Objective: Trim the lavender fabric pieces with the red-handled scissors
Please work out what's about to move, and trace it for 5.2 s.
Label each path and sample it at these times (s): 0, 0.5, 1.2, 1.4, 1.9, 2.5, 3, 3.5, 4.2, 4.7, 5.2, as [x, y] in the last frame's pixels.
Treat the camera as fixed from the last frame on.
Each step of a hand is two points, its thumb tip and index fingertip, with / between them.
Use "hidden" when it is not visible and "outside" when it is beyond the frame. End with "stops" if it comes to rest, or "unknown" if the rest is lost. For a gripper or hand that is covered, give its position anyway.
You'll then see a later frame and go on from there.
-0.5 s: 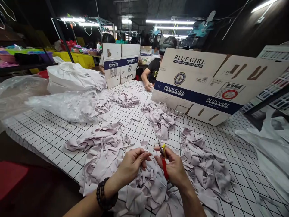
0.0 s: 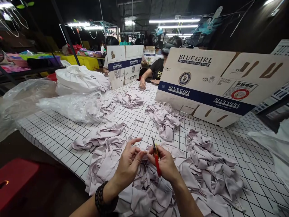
red-handled scissors: [156, 156] [159, 163] [159, 165] [159, 166] [158, 166] [157, 166] [155, 149] [198, 124] [152, 175] [149, 135] [139, 142]
lavender fabric piece: [146, 160] [148, 165] [147, 169] [147, 170] [147, 171] [146, 170] [143, 158] [153, 137] [129, 157] [122, 147] [116, 147]
left hand: [143, 151]/[144, 156] [145, 154]/[147, 161] [146, 156]/[146, 165] [146, 156]/[147, 165] [145, 157]/[145, 166] [144, 156]/[146, 163] [132, 150]/[133, 152] [120, 123]/[123, 125] [114, 133]/[113, 135] [116, 143]/[117, 141] unknown
right hand: [148, 155]/[152, 155] [154, 168]/[162, 168] [156, 169]/[163, 171] [154, 169]/[165, 173] [153, 170]/[165, 174] [151, 169]/[165, 172] [149, 157]/[151, 151] [178, 129]/[184, 128] [140, 183]/[144, 179] [139, 142]/[140, 139] [135, 146]/[139, 144]

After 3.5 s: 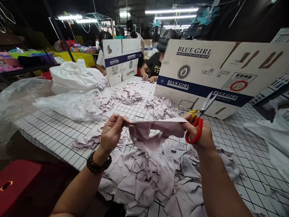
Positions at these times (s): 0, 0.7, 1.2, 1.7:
red-handled scissors: [198, 116] [155, 168] [150, 130] [140, 137]
lavender fabric piece: [154, 131] [131, 152] [124, 143] [117, 144]
left hand: [122, 119]/[124, 121] [115, 130]/[114, 132] [118, 139]/[118, 138] unknown
right hand: [179, 122]/[185, 121] [144, 176]/[147, 172] [140, 137]/[141, 134] [136, 141]/[140, 139]

